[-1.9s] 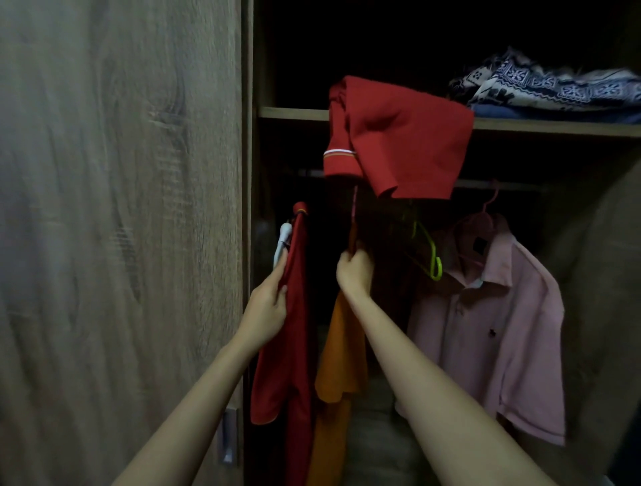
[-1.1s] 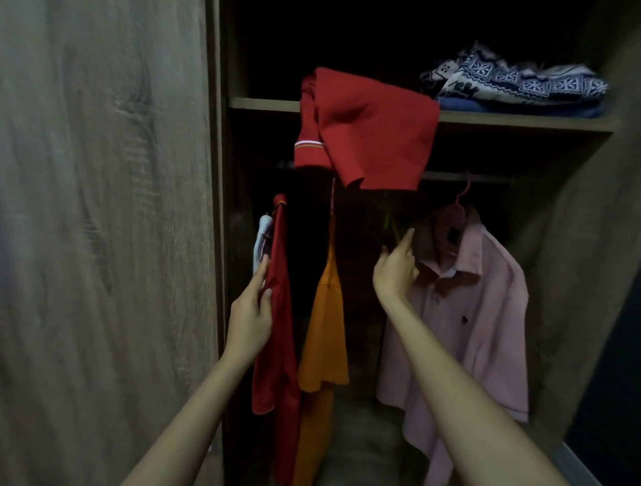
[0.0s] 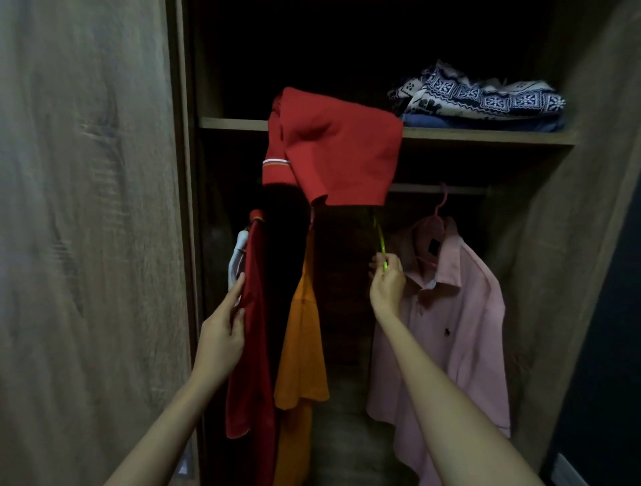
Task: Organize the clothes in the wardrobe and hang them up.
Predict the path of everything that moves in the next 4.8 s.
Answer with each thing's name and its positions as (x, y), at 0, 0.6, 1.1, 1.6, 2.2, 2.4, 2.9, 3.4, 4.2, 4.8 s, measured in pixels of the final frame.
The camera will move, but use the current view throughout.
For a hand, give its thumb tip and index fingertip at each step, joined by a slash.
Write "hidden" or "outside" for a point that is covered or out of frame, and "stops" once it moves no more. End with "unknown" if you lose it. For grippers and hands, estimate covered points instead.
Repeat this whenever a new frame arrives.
lime green plastic hanger: (381, 243) (442, 293) (492, 312) (456, 299) (483, 297) (466, 289) (434, 268) (440, 265) (442, 392) (420, 482)
red polo shirt with white trim: (334, 146) (334, 146) (334, 146) (334, 146) (334, 146) (341, 148) (337, 151) (338, 143) (314, 377) outside
left hand: (244, 311)/(243, 273) (315, 321)/(306, 280) (420, 263)/(419, 224) (392, 255)/(415, 242) (355, 156)/(350, 136) (339, 115)/(292, 93) (346, 108)/(296, 85) (338, 112)/(330, 85) (298, 316)/(288, 296) outside/(322, 458)
right hand: (380, 259)/(373, 262) (508, 374)/(475, 380) outside/(631, 452) (580, 390)/(553, 385) (556, 323)/(523, 325) (542, 315)/(511, 316) (497, 280)/(476, 285) (509, 273)/(481, 278) (485, 406)/(465, 410) outside

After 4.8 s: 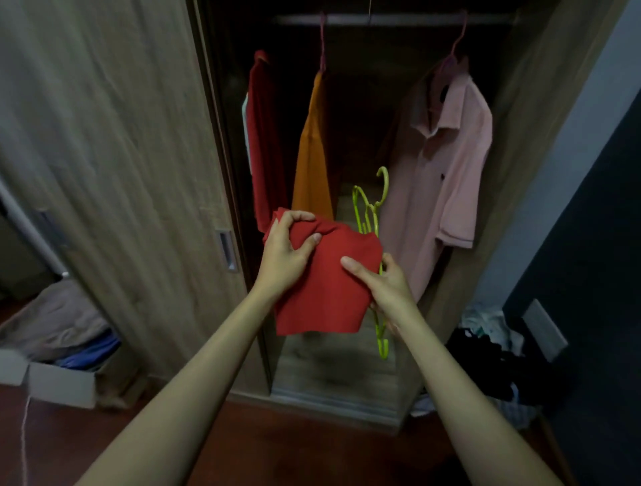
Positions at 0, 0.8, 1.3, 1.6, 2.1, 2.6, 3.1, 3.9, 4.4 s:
lime green plastic hanger: (375, 228) (434, 222) (421, 235) (416, 227) (407, 183) (410, 164) (436, 149) (477, 177) (461, 203)
red polo shirt with white trim: (324, 276) (376, 259) (357, 265) (335, 278) (348, 281) (344, 270) (350, 283) (365, 286) (337, 275)
left hand: (318, 236)/(313, 220) (337, 279)/(355, 217) (327, 211)/(341, 211) (356, 184)/(364, 191) (380, 171)/(386, 179) (368, 202)/(375, 187) (350, 198)/(344, 203) (342, 183)/(351, 189) (350, 154)/(341, 172)
right hand: (343, 260)/(356, 255) (407, 242)/(405, 235) (397, 245)/(398, 246) (426, 245)/(417, 266) (385, 224)/(388, 218) (398, 197)/(404, 200) (419, 175)/(418, 181) (455, 193)/(451, 199) (450, 216)/(444, 229)

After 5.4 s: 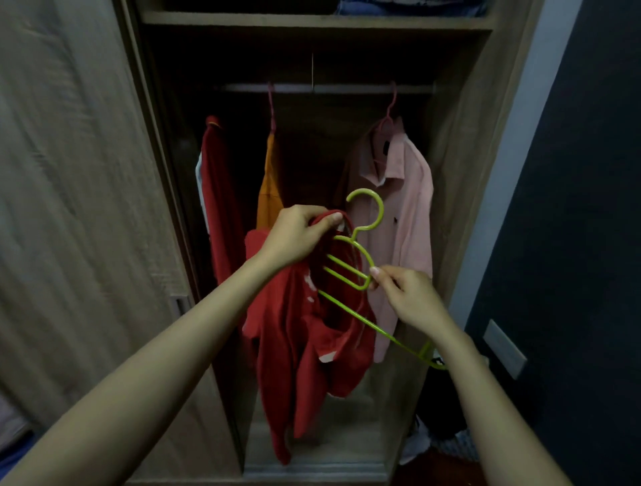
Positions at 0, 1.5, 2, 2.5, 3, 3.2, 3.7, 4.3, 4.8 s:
lime green plastic hanger: (351, 276) (299, 210) (310, 203) (331, 215) (345, 216) (351, 218) (406, 223) (399, 180) (351, 131)
red polo shirt with white trim: (301, 336) (287, 329) (310, 320) (324, 316) (332, 318) (343, 324) (405, 336) (396, 286) (351, 235)
left hand: (339, 215)/(337, 229) (242, 186)/(248, 183) (259, 184)/(265, 182) (280, 188)/(285, 185) (288, 192)/(291, 185) (301, 199)/(298, 199) (360, 198)/(358, 200) (313, 201)/(316, 183) (293, 180)/(297, 156)
right hand: (374, 268)/(372, 290) (388, 263)/(385, 282) (396, 225)/(394, 229) (392, 213)/(391, 201) (387, 202)/(387, 196) (390, 210)/(392, 200) (514, 251)/(502, 263) (461, 211)/(449, 219) (373, 153)/(368, 164)

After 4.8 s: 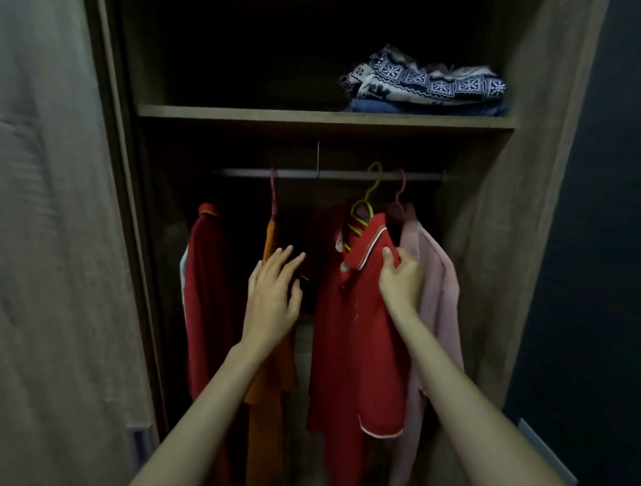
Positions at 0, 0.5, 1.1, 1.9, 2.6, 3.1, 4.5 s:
lime green plastic hanger: (360, 218) (349, 203) (352, 208) (356, 194) (356, 194) (356, 194) hidden
red polo shirt with white trim: (361, 336) (351, 321) (358, 327) (353, 327) (353, 327) (353, 327) hidden
wooden sliding wardrobe door: (62, 261) (62, 261) (62, 261) (62, 261) outside outside (171, 338)
left hand: (296, 281)/(300, 253) (266, 287)/(264, 245) (278, 293)/(278, 256) (132, 425)/(126, 389) (69, 434)/(51, 384) (74, 433)/(63, 384) (220, 452)/(222, 397)
right hand: (389, 249)/(382, 260) (364, 229)/(363, 237) (367, 246)/(367, 242) (239, 418)/(248, 383) (138, 445)/(163, 426) (148, 444)/(165, 437) (372, 439)/(374, 443)

